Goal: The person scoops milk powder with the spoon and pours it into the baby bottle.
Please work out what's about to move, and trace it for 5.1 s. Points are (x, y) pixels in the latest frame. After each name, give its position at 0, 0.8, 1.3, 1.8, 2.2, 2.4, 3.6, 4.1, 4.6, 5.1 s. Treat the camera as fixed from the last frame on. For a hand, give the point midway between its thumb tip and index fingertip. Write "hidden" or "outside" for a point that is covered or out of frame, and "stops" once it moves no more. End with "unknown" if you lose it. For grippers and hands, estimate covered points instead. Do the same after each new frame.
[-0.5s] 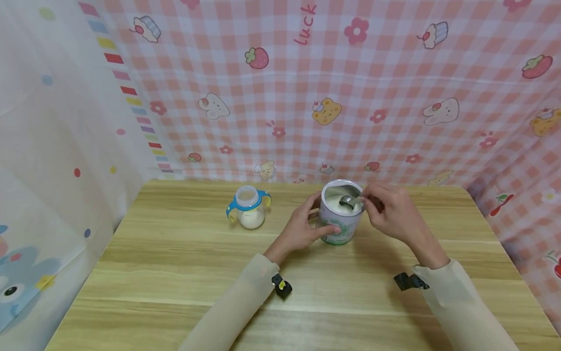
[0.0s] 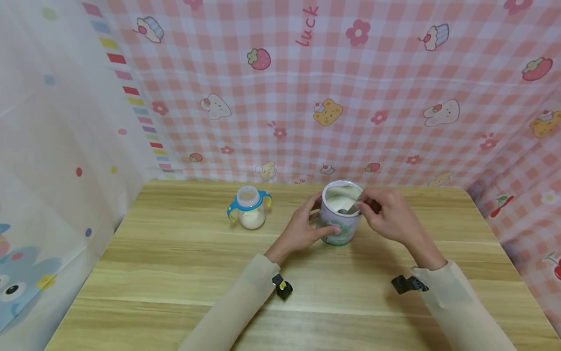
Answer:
metal measuring spoon: (352, 208) (353, 209) (350, 207) (351, 202) (354, 197) (355, 196) (349, 186) (341, 183) (325, 182) (311, 180)
right hand: (353, 206) (350, 205) (355, 198) (362, 193) (366, 192) (367, 192) (363, 183) (358, 182) (343, 181) (329, 179)

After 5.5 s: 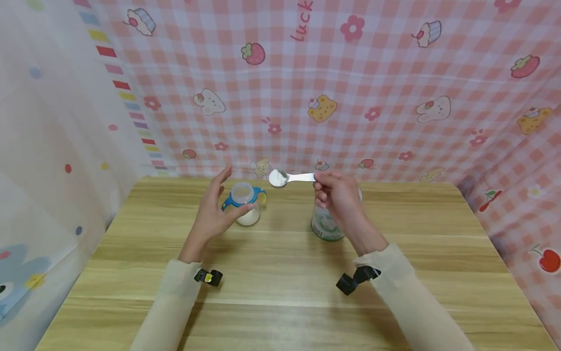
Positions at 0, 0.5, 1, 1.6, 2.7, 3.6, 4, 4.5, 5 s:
metal measuring spoon: (295, 177) (276, 180) (262, 183) (257, 187) (255, 189) (252, 193) (251, 194) (253, 193) (255, 191)
left hand: (243, 185) (241, 193) (243, 197) stops
right hand: (312, 176) (294, 178) (279, 181) (272, 184) (263, 188) (259, 198) (262, 202) (260, 200) (263, 195)

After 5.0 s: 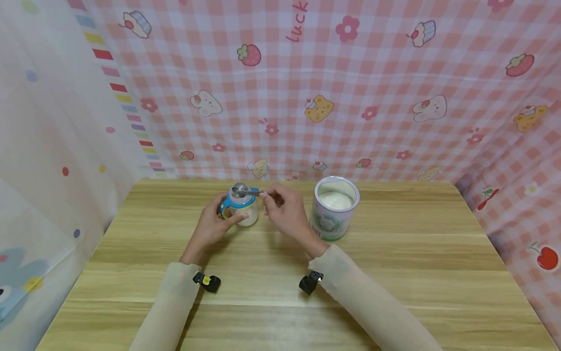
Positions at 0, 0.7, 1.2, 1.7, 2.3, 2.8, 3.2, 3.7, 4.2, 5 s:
metal measuring spoon: (252, 192) (254, 190) (266, 187) (291, 182) (313, 181) (330, 180) (343, 181) (346, 188) (345, 188) (340, 192)
left hand: (241, 202) (240, 195) (239, 190) (244, 190) (263, 191) (285, 191) (302, 195) (319, 202) stops
right hand: (260, 196) (269, 188) (282, 185) (306, 181) (328, 180) (345, 179) (355, 179) (353, 184) (350, 186) (342, 192)

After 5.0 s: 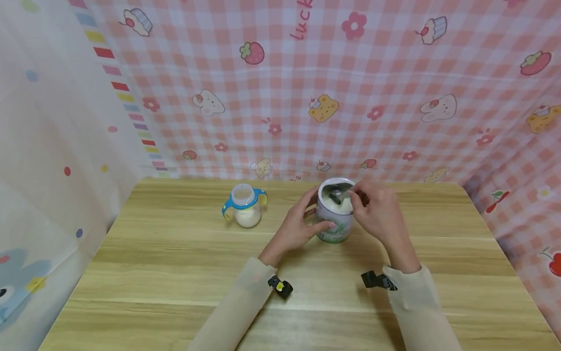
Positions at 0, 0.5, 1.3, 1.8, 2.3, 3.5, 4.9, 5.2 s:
metal measuring spoon: (345, 194) (338, 203) (339, 204) (343, 202) (345, 200) (351, 191) (312, 178) (298, 178)
left hand: (326, 202) (326, 202) (326, 202) (326, 202) (326, 203) (325, 203) (271, 180) (253, 181)
right hand: (346, 194) (338, 199) (338, 200) (348, 195) (353, 191) (365, 188) (333, 178) (318, 176)

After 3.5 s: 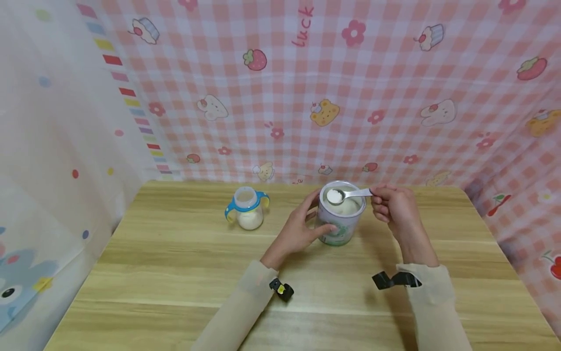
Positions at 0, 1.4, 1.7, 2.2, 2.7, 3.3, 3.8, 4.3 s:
metal measuring spoon: (352, 194) (313, 181) (300, 180) (282, 181) (265, 181) (257, 185) (258, 189) (256, 193)
left hand: (326, 205) (273, 182) (256, 184) (244, 192) (243, 200) (246, 203) stops
right hand: (366, 191) (334, 181) (319, 179) (300, 177) (283, 179) (273, 182) (272, 185) (268, 188)

